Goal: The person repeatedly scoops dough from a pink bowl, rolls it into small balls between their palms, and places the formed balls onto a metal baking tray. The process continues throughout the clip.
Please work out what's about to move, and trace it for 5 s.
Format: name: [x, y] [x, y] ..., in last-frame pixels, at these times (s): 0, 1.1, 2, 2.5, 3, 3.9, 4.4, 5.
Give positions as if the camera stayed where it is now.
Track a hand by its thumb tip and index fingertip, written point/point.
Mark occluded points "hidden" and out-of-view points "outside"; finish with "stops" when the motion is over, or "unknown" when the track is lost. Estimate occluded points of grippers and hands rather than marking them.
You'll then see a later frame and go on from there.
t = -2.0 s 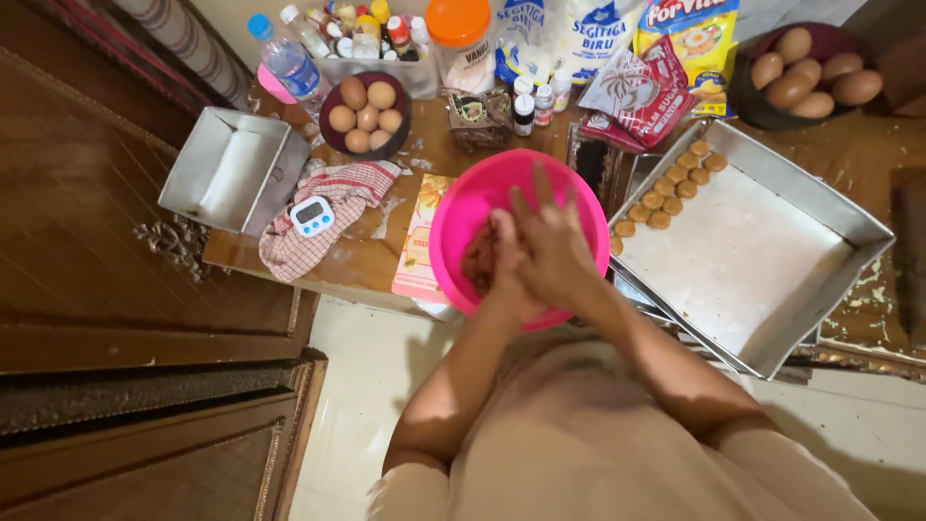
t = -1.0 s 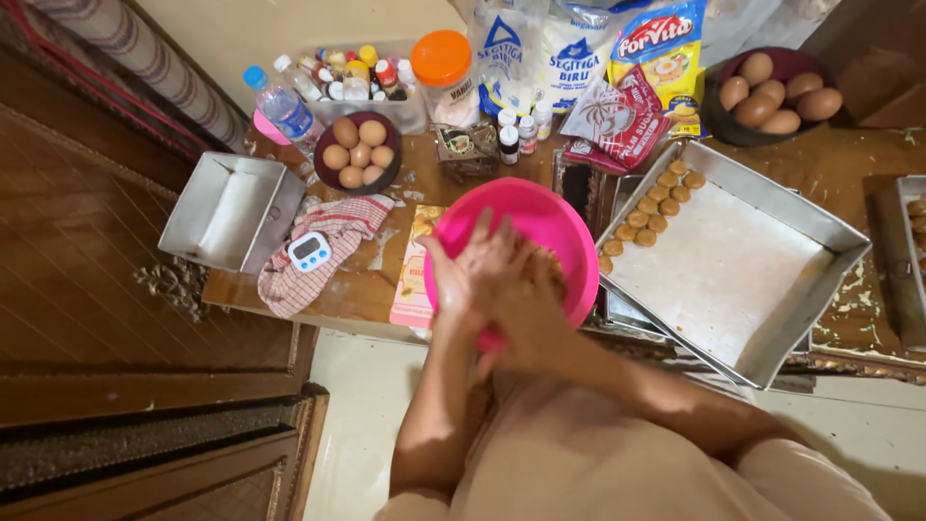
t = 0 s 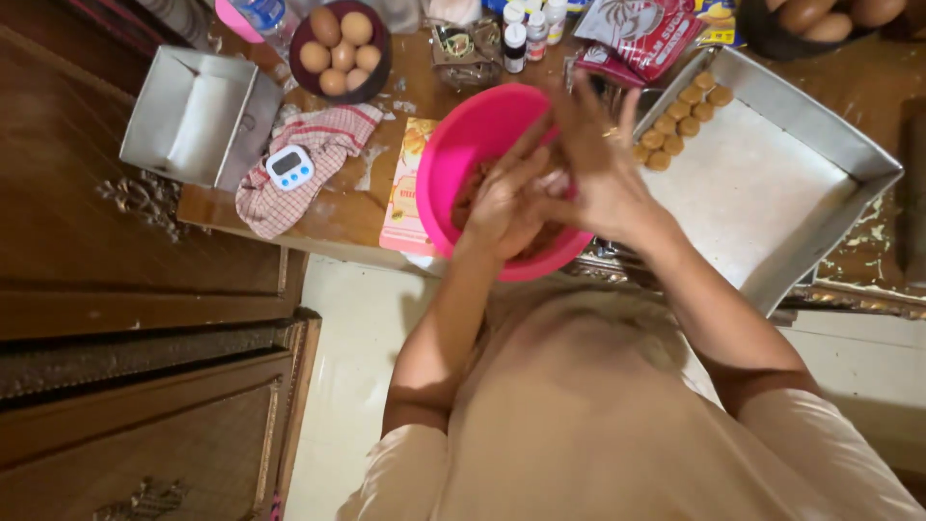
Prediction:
small brown dough ball: hidden [550, 146] [562, 149] [561, 154] [558, 142] [587, 146] [658, 159] [653, 164]
left hand: [546, 154]/[555, 108] [557, 172]/[550, 134] [555, 168]/[547, 136] [555, 169]/[550, 142] [554, 157]/[548, 138] [574, 189]/[569, 129] [571, 191]/[570, 144] [562, 192]/[563, 146]
right hand: [529, 193]/[548, 84] [554, 178]/[544, 149] [550, 178]/[552, 134] [554, 174]/[548, 139] [563, 153]/[558, 139] [581, 163]/[577, 167] [659, 180]/[677, 174] [664, 170]/[653, 168]

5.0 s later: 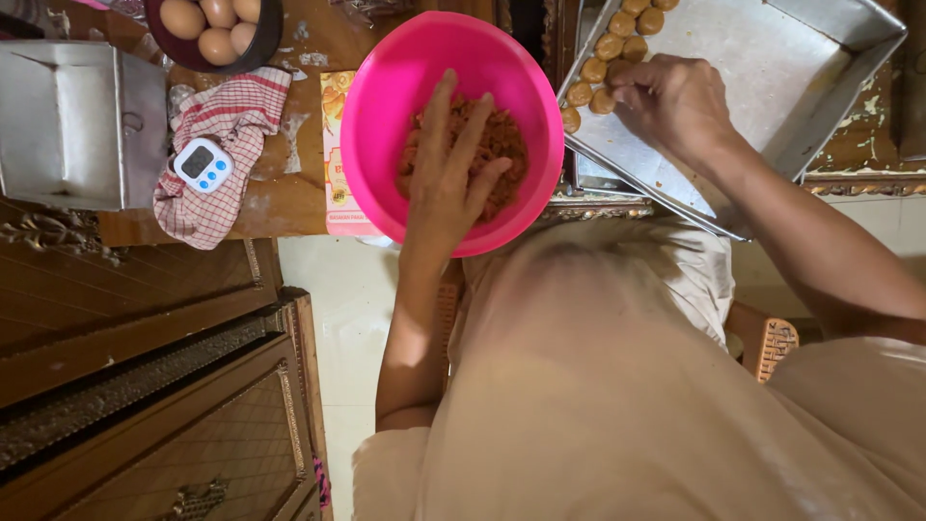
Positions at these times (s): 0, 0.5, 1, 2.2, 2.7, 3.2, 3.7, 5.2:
small brown dough ball: [602, 101] [592, 109] [578, 120] stops
small brown dough ball: hidden hidden hidden [465, 124] [473, 127] [484, 93] [466, 121] hidden
left hand: [503, 153]/[491, 100] [441, 137]/[423, 94] [428, 158]/[411, 118] [440, 149]/[429, 117] [450, 157]/[430, 123] [445, 151]/[426, 128] [446, 155]/[441, 134] [387, 109]/[440, 76]
right hand: [622, 90]/[609, 89] [552, 105]/[552, 100] [469, 145]/[468, 148] [471, 105]/[453, 102] [450, 150]/[447, 135] [478, 101]/[466, 92] [475, 111]/[453, 99] [450, 154]/[422, 125]

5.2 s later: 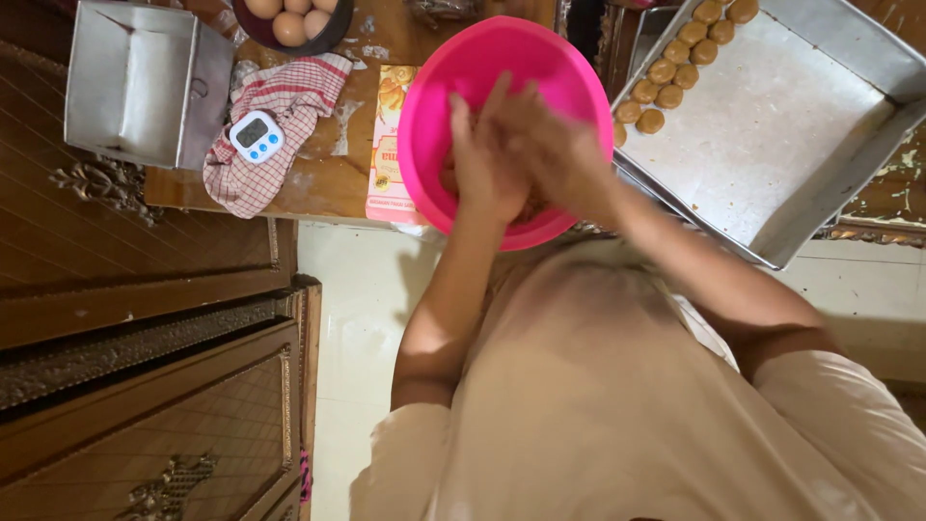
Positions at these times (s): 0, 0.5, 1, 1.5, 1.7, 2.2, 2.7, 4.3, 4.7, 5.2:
small brown dough ball: hidden hidden hidden hidden hidden hidden hidden [534, 137] [530, 121] [561, 100]
left hand: [452, 101]/[502, 79] [410, 105]/[502, 79] [412, 103]/[485, 79] [425, 96]/[500, 73] [401, 95]/[486, 60] [422, 93]/[519, 55] [382, 98]/[481, 57] [437, 72]/[532, 14] [433, 71]/outside [551, 115]/[555, 65]
right hand: [513, 145]/[490, 116] [486, 275]/[471, 142] [468, 202]/[465, 101] [464, 252]/[437, 142] [475, 240]/[459, 101] [464, 242]/[459, 138] [485, 285]/[467, 163] [516, 39]/outside [532, 127]/[537, 113] [563, 102]/[560, 89]

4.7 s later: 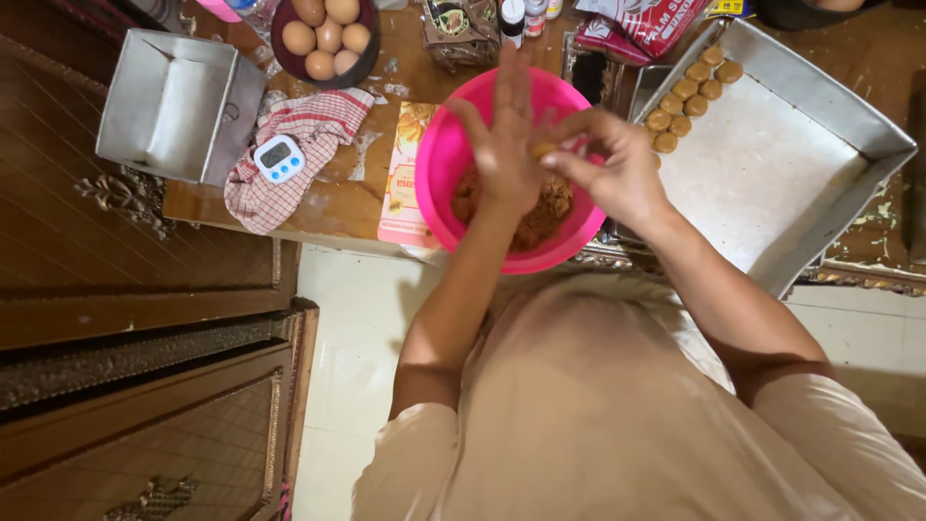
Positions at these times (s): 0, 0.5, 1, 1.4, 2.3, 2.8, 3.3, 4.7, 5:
small brown dough ball: [544, 151] [572, 134] [564, 149] [563, 155] [557, 145] [661, 117] [634, 185] stops
left hand: [458, 102]/[514, 45] [563, 146]/[568, 103] [552, 159]/[565, 121] [552, 162]/[563, 129] [569, 161]/[555, 108] [571, 182]/[543, 107] [554, 171]/[542, 115] [596, 198]/[598, 148] [586, 180]/[593, 136]
right hand: [545, 156]/[550, 144] [574, 135]/[571, 124] [566, 146]/[559, 144] [564, 153]/[556, 150] [565, 138]/[556, 149] [647, 122]/[649, 103] [637, 186]/[633, 175] [755, 121]/[753, 106] [717, 138]/[720, 101]

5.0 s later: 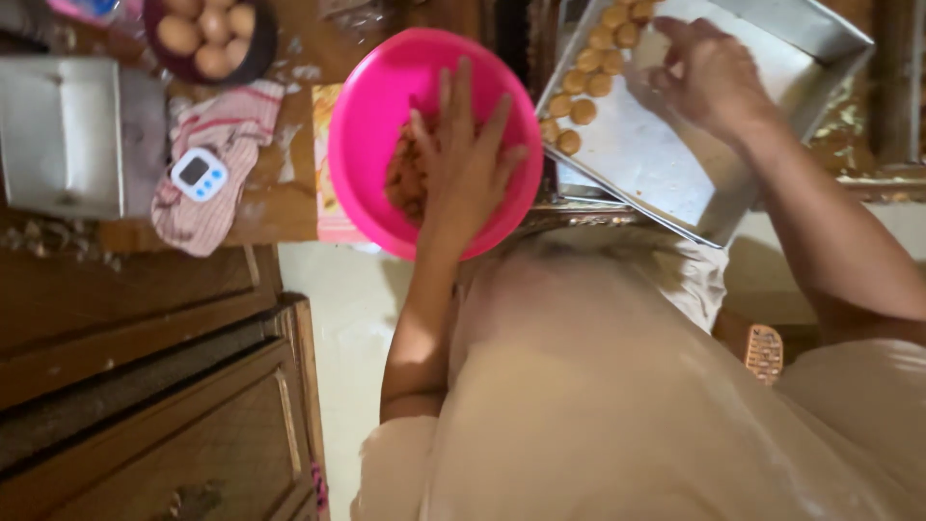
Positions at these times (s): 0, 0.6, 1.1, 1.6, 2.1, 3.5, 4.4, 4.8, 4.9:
small brown dough ball: hidden hidden hidden [421, 141] [463, 120] [467, 135] [434, 166] [434, 175] [438, 174]
left hand: [509, 148]/[506, 97] [403, 181]/[409, 148] [400, 180]/[406, 162] [425, 149]/[405, 110] [423, 153]/[421, 119] [407, 165]/[403, 148] [411, 165]/[408, 153] [419, 170]/[416, 166] [423, 173]/[421, 168]
right hand: [650, 71]/[649, 26] [442, 152]/[437, 142] [422, 144]/[406, 147] [427, 148]/[420, 137] [463, 115]/[439, 95] [449, 89]/[473, 134] [427, 174]/[423, 147] [430, 186]/[423, 169] [433, 188]/[429, 171]

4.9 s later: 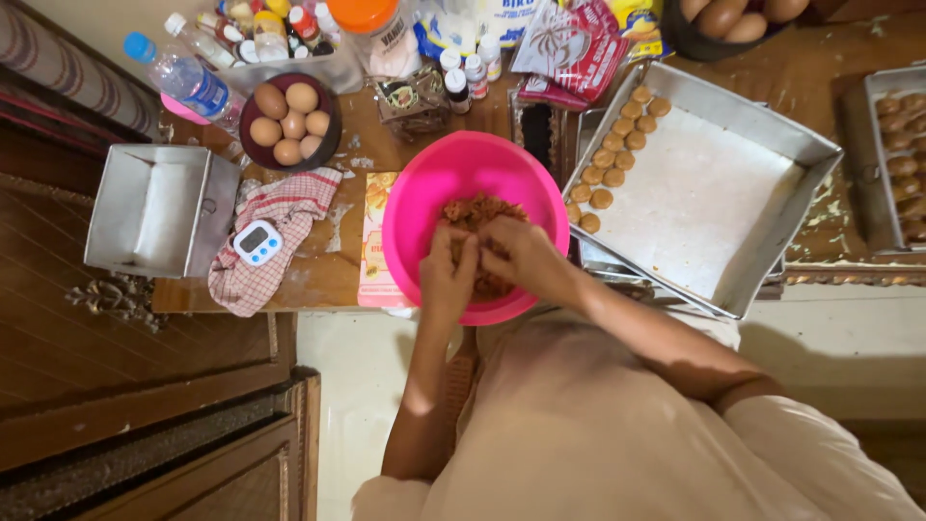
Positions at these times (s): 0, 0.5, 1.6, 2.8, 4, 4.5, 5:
small brown dough ball: [483, 242] [485, 231] [499, 221] hidden hidden [520, 192] [535, 185]
left hand: [470, 240]/[467, 237] [458, 236]/[458, 233] [466, 239]/[462, 225] [397, 211]/[448, 175] [479, 278]/[470, 216] [412, 173]/[483, 139] [527, 191]/[520, 164]
right hand: [478, 253]/[475, 238] [488, 225]/[481, 224] [500, 221]/[487, 202] [472, 323]/[446, 237] [485, 317]/[464, 213] [515, 211]/[513, 177] [531, 203]/[535, 171]

